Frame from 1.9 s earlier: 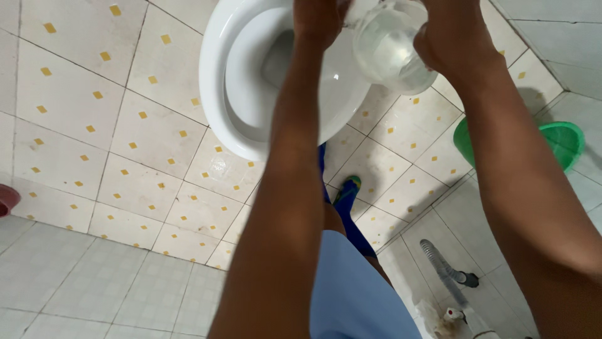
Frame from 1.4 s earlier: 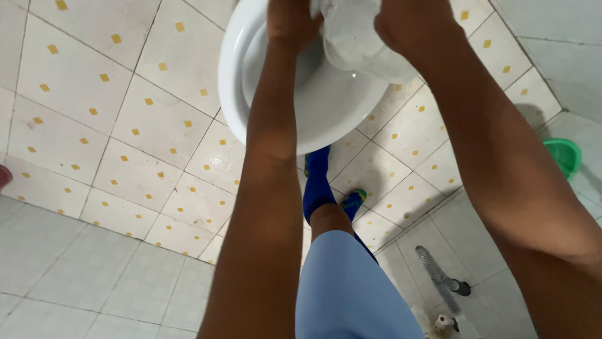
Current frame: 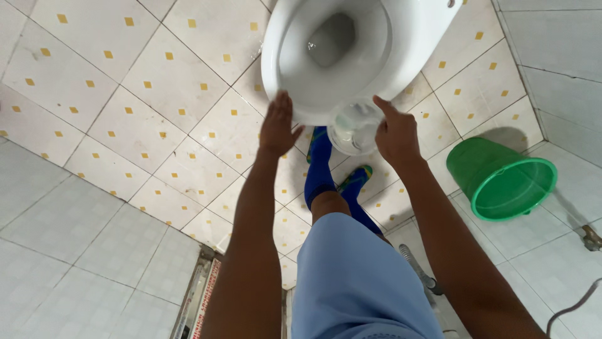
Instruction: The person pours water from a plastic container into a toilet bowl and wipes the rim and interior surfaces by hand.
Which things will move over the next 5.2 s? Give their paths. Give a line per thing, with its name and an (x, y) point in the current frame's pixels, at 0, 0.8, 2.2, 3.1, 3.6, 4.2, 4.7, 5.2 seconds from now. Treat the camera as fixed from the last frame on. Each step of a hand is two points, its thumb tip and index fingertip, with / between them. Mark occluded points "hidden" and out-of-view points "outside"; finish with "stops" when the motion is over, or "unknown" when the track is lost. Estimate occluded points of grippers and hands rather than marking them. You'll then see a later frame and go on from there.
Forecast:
clear plastic water container: (356, 128) (387, 112) (368, 74) (356, 79) (376, 91) (397, 85) (383, 102) (377, 118)
left hand: (305, 123)/(288, 93) (355, 106)/(369, 73) (344, 70)/(362, 52) (343, 56)/(338, 20) (356, 78)/(367, 45) (367, 69)/(364, 53) (352, 72)/(347, 74) (305, 88)/(290, 62)
right hand: (387, 123)/(378, 98) (418, 113)/(408, 88) (395, 69)/(388, 46) (383, 75)/(374, 54) (399, 87)/(394, 65) (423, 80)/(419, 56) (418, 106)/(411, 79) (407, 116)/(401, 93)

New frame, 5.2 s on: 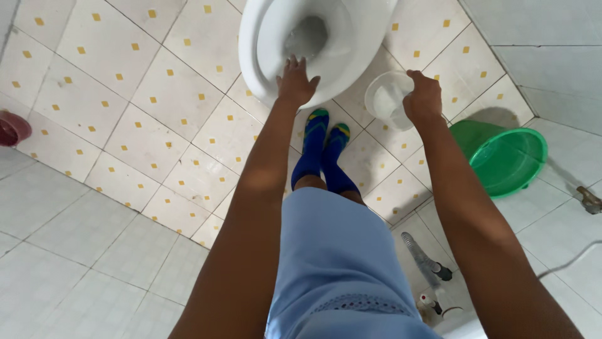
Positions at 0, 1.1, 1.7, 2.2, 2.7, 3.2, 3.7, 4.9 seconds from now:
clear plastic water container: (389, 99) (399, 30) outside (388, 22) (373, 23) (332, 7) (253, 10) (221, 35)
left hand: (318, 80)/(302, 57) (233, 150)/(225, 147) (224, 206)/(212, 208) (212, 87)/(210, 78) (265, 36)/(261, 23) (274, 22)/(268, 11) (245, 11)/outside (204, 30)/(210, 9)
right hand: (417, 93)/(410, 72) (416, 12)/outside outside (408, 13)/(413, 10) (409, 12)/(407, 10) outside (281, 16)/outside (248, 50)/(261, 19)

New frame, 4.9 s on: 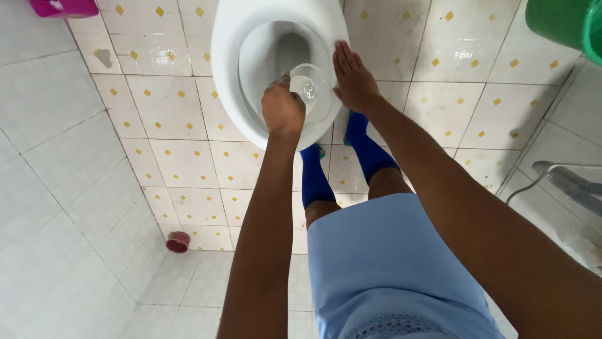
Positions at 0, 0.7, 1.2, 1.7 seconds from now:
clear plastic water container: (306, 91) (294, 97) (289, 98) (300, 100)
left hand: (288, 96)/(287, 71) (287, 85)/(290, 83) stops
right hand: (332, 85)/(337, 47) (309, 76)/(304, 43) (308, 72)/(302, 41) (314, 73)/(307, 46)

